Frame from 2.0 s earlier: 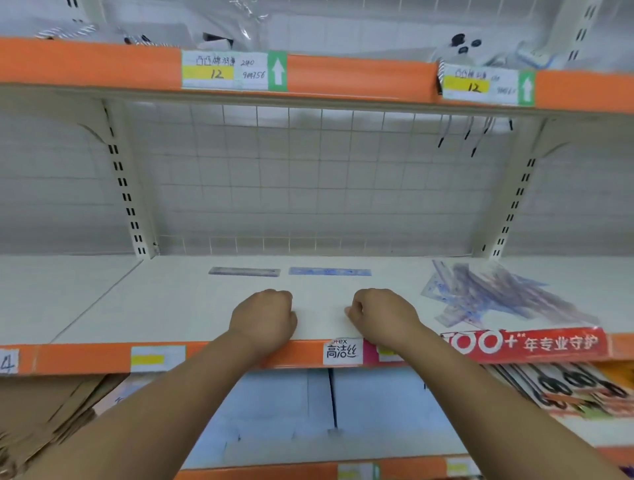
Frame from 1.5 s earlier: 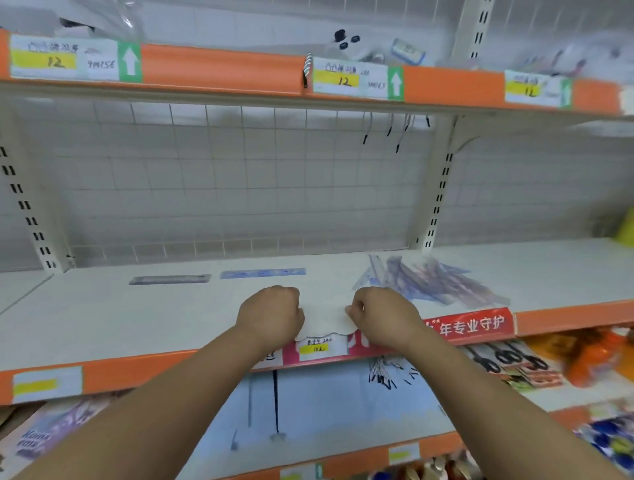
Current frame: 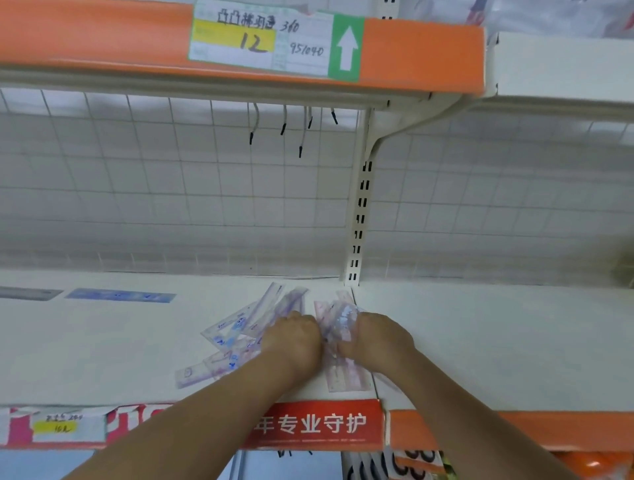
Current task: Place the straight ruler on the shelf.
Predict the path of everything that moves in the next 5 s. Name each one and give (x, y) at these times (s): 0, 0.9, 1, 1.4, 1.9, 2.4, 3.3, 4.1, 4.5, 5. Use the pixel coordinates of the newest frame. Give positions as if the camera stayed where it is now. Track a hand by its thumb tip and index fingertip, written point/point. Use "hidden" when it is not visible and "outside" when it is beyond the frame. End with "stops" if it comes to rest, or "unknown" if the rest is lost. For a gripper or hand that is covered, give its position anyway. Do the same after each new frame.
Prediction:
clear straight ruler: hidden hidden hidden hidden (314, 315) (293, 321) (112, 345) outside outside outside
pink straight ruler: hidden (344, 333) (343, 332) (343, 332) (338, 322) (324, 306) (134, 335) outside outside outside
left hand: (313, 334)/(306, 323) (306, 343)/(300, 333) (303, 340)/(293, 331) (311, 344)/(296, 326) (284, 325)/(278, 310) (267, 324)/(261, 309) (67, 361)/(63, 345) outside outside outside
right hand: (334, 340)/(345, 340) (365, 343)/(364, 337) (368, 343)/(366, 343) (373, 344)/(375, 345) (365, 336)/(358, 325) (356, 327)/(354, 321) (188, 342)/(194, 333) outside/(12, 328) (18, 313)/(34, 303) (57, 336)/(64, 329)

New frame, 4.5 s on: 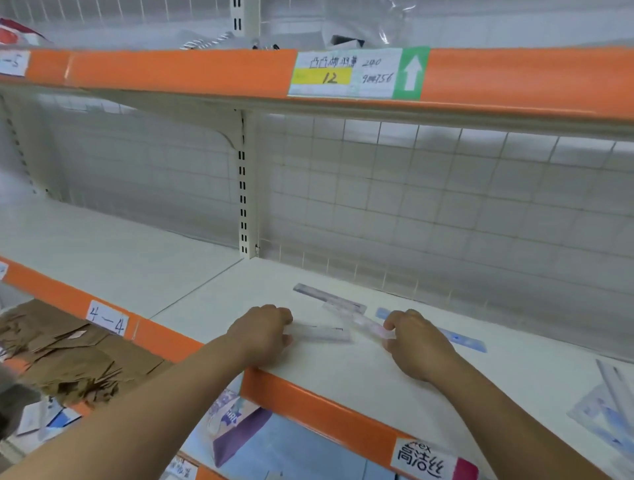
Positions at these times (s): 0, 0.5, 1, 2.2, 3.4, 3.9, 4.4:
clear straight ruler: (316, 333) (322, 345) (315, 353) (315, 352) (290, 344) (283, 320) (312, 291)
pink straight ruler: (361, 321) (380, 352) (371, 365) (379, 369) (360, 362) stops
left hand: (289, 333)/(289, 319) (302, 346)/(309, 326) (296, 351)/(307, 327) (298, 348)/(309, 328) (246, 337)/(245, 319) stops
right hand: (385, 334)/(386, 325) (414, 367)/(407, 357) (425, 383)/(406, 386) (403, 375)/(400, 363) (311, 348)/(316, 339) (299, 327)/(303, 317) (321, 299)/(325, 286)

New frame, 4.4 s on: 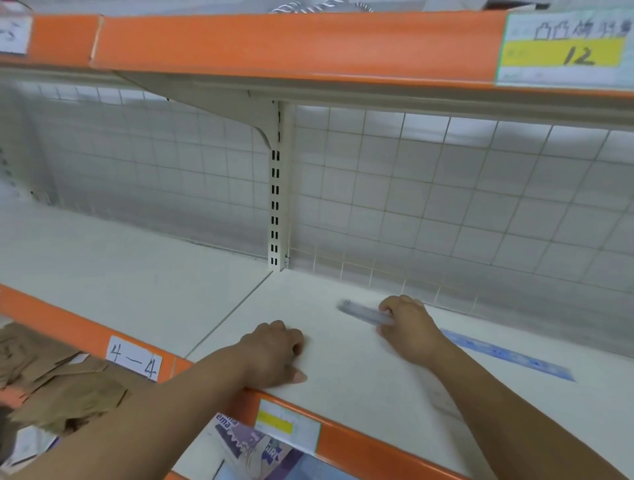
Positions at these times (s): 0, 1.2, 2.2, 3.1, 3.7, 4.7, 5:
pink straight ruler: (451, 408) (451, 408) (451, 408) (487, 416) (481, 349) (354, 317) (318, 309)
left hand: (306, 373)/(298, 350) (306, 373)/(297, 350) (338, 378)/(326, 353) (381, 386)/(367, 361) (356, 385)/(344, 357) (288, 374)/(278, 348) (269, 366)/(260, 340)
right hand: (378, 321)/(378, 305) (389, 318)/(391, 326) (430, 343)/(426, 335) (526, 430)/(510, 415) (486, 341)/(482, 333) (361, 321)/(358, 322) (323, 314)/(318, 314)

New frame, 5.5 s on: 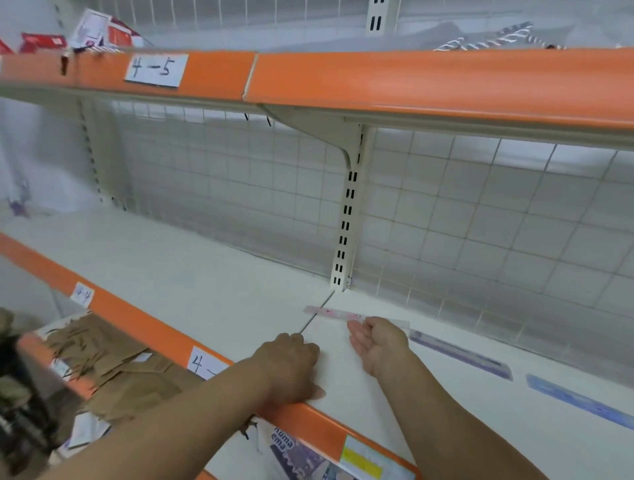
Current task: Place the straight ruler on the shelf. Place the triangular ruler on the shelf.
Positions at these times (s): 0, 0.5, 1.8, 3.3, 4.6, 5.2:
left hand: (325, 387)/(312, 358) (323, 389)/(311, 357) (354, 377)/(341, 365) outside outside outside
right hand: (362, 326)/(355, 324) (363, 324)/(350, 318) (387, 371)/(390, 377) outside outside outside

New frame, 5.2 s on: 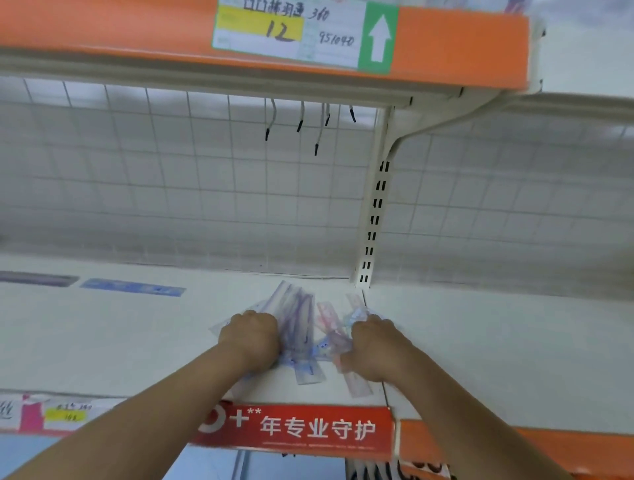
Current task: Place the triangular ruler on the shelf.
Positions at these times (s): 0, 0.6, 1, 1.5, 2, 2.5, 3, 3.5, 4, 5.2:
clear straight ruler: hidden hidden hidden (276, 303) (233, 309) (47, 348) outside outside outside outside
clear triangular ruler: hidden hidden hidden (339, 322) (276, 330) (11, 384) outside outside outside outside
left hand: (269, 340)/(261, 334) (277, 332)/(268, 327) (268, 324)/(264, 309) (262, 309)/(248, 303) (219, 322)/(202, 321) (11, 367)/(2, 358) outside outside outside outside
right hand: (340, 351)/(357, 338) (361, 347)/(362, 345) (373, 326)/(360, 322) (339, 324)/(348, 333) (286, 329)/(279, 316) (94, 358)/(114, 333) outside outside outside outside

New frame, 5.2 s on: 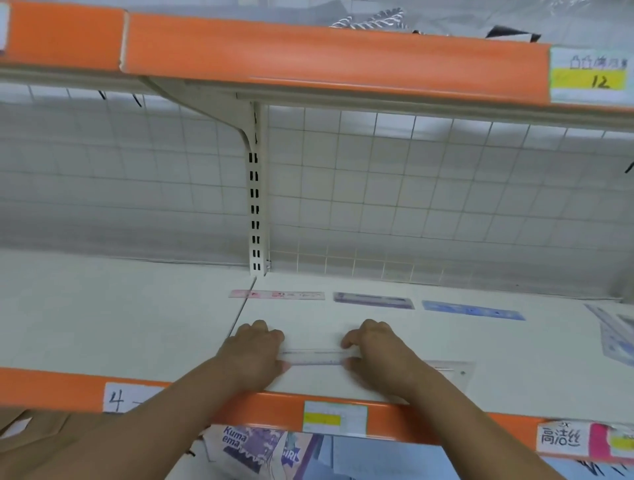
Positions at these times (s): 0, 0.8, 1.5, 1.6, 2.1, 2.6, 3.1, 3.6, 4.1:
clear straight ruler: (317, 356) (304, 351) (350, 320) (353, 313) (368, 295) (368, 297) (375, 298) stops
clear triangular ruler: (451, 376) (451, 376) (451, 376) (451, 376) (451, 376) (451, 376) (451, 376) (448, 369) (448, 327)
left hand: (289, 359)/(281, 336) (282, 363)/(270, 337) (297, 359)/(278, 330) (297, 359)/(279, 330) (295, 357)/(277, 332) (295, 357)/(278, 334) (295, 358)/(278, 331) (336, 377)/(316, 336) (333, 376)/(313, 334)
right hand: (343, 354)/(338, 337) (342, 342)/(335, 350) (355, 320)/(351, 316) (357, 316)/(351, 303) (370, 297)/(366, 291) (370, 296)/(369, 301) (388, 308)/(385, 301) (437, 379)/(428, 349) (446, 336)/(437, 336)

